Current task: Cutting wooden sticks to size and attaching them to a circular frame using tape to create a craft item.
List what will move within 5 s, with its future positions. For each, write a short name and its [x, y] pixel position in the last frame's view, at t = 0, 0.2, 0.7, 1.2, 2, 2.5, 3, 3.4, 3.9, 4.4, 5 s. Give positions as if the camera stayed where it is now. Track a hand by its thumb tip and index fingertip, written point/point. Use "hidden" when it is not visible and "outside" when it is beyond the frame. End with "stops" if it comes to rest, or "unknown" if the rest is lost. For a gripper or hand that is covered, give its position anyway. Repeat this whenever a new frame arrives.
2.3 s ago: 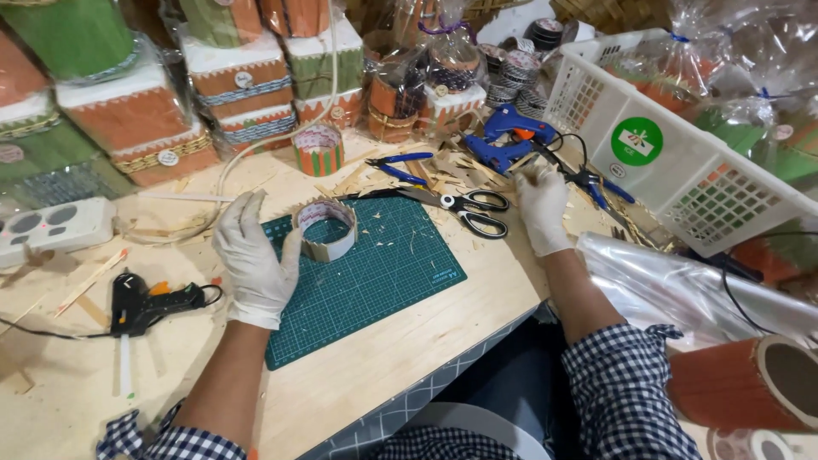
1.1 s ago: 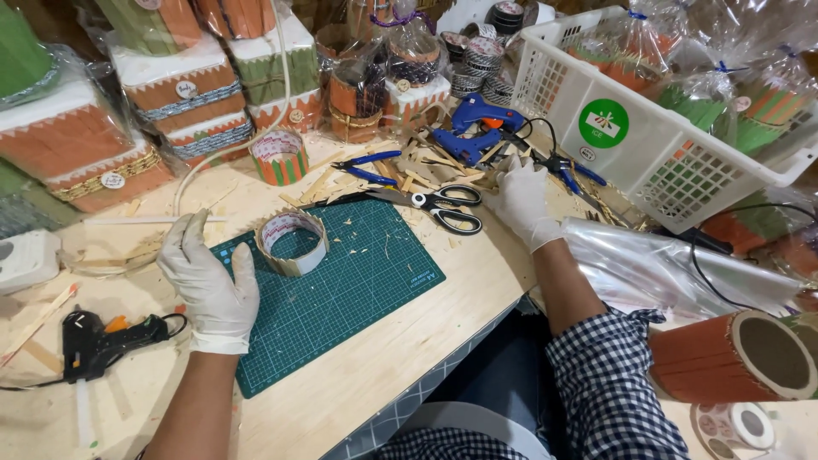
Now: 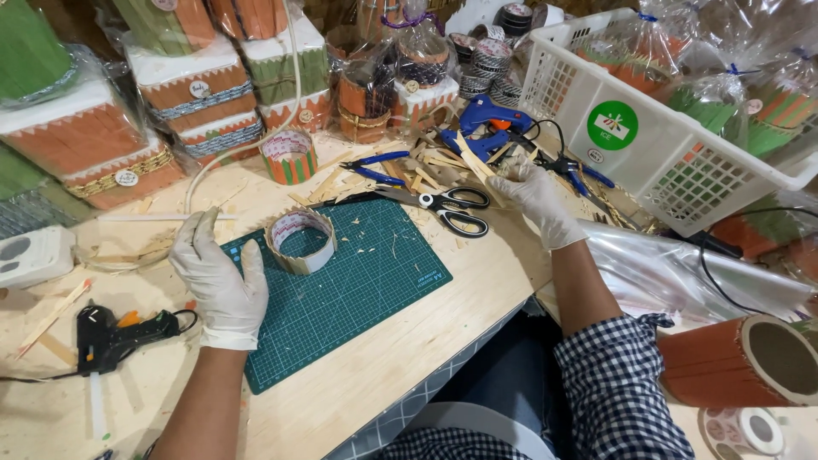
black and white handled scissors: [429, 202] [429, 202] [429, 202] [429, 202] [429, 202] [425, 205] [418, 182] [399, 203] [381, 225] [378, 227] [375, 230]
flat wooden stick: [479, 167] [482, 168] [480, 186] [466, 185] [362, 281] [359, 274] [331, 261] [353, 238] [349, 241] stops
left hand: [253, 243]/[214, 213] [254, 243]/[216, 212] [254, 244]/[215, 213] [252, 244]/[213, 213] [361, 255]/[377, 268] [354, 250]/[372, 249] [327, 232]/[328, 219] [345, 216]/[350, 207] [349, 210]/[341, 201] stops
right hand: [490, 183]/[497, 186] [493, 179]/[500, 185] [489, 193]/[498, 179] [484, 196]/[485, 189] [414, 244]/[423, 229] [455, 224]/[458, 200] [423, 209]/[430, 194] [377, 233]/[385, 224] [371, 256]/[383, 250] [372, 258]/[384, 253] [367, 259]/[384, 258]

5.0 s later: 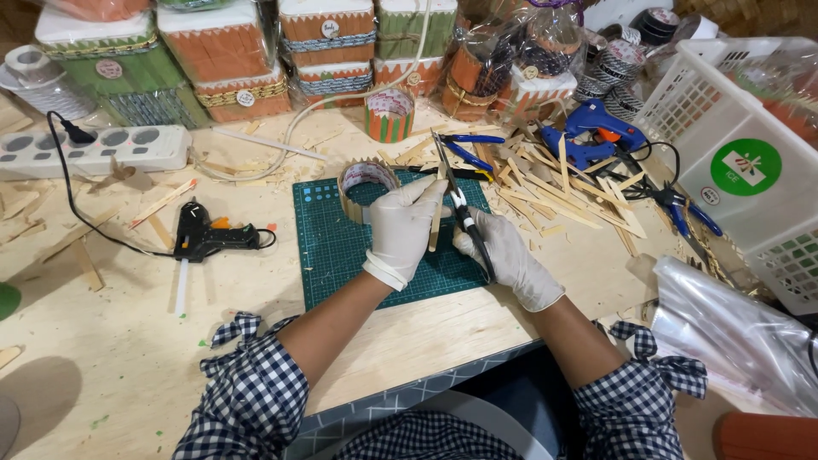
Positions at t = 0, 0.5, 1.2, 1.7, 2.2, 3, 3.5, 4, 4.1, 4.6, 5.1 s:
black and white handled scissors: [461, 208] [461, 208] [466, 204] [471, 195] [459, 207] [458, 206] [484, 186] [510, 188] [521, 188] [485, 196] [515, 195]
flat wooden stick: [437, 213] [437, 213] [435, 210] [432, 188] [439, 185] [439, 184] [454, 196] [458, 217] [463, 202] [430, 194] [459, 217]
left hand: [446, 180]/[443, 172] [443, 182]/[441, 173] [443, 179]/[441, 173] [428, 175]/[442, 184] [442, 181]/[448, 195] [441, 182]/[449, 196] [461, 189]/[466, 201] [467, 223]/[460, 207] [467, 208]/[465, 184] [416, 180]/[434, 178] [452, 202]/[452, 207]
right hand: [447, 234]/[461, 238] [447, 235]/[461, 239] [452, 235]/[465, 246] [454, 224]/[457, 233] [447, 240]/[456, 243] [446, 237]/[457, 242] [458, 214]/[463, 225] [468, 218]/[476, 207] [476, 204]/[488, 197] [451, 229]/[462, 220] [462, 217]/[478, 201]

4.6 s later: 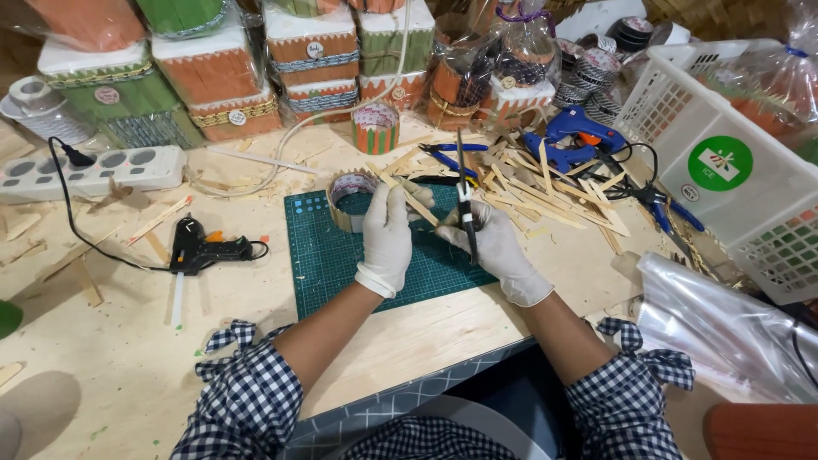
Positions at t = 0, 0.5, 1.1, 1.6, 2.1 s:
black and white handled scissors: [465, 201] [493, 198] [497, 198] [477, 207] [505, 192]
flat wooden stick: [412, 201] [442, 221] [437, 231] [442, 241] [440, 254]
left hand: [396, 188]/[414, 185] [434, 208]/[435, 213] [437, 210]/[439, 211] [432, 228]/[436, 235] [448, 235]/[462, 248]
right hand: [434, 233]/[444, 225] [443, 221]/[457, 206] [457, 213]/[470, 207] [439, 230]/[451, 219] [472, 202]/[482, 198]

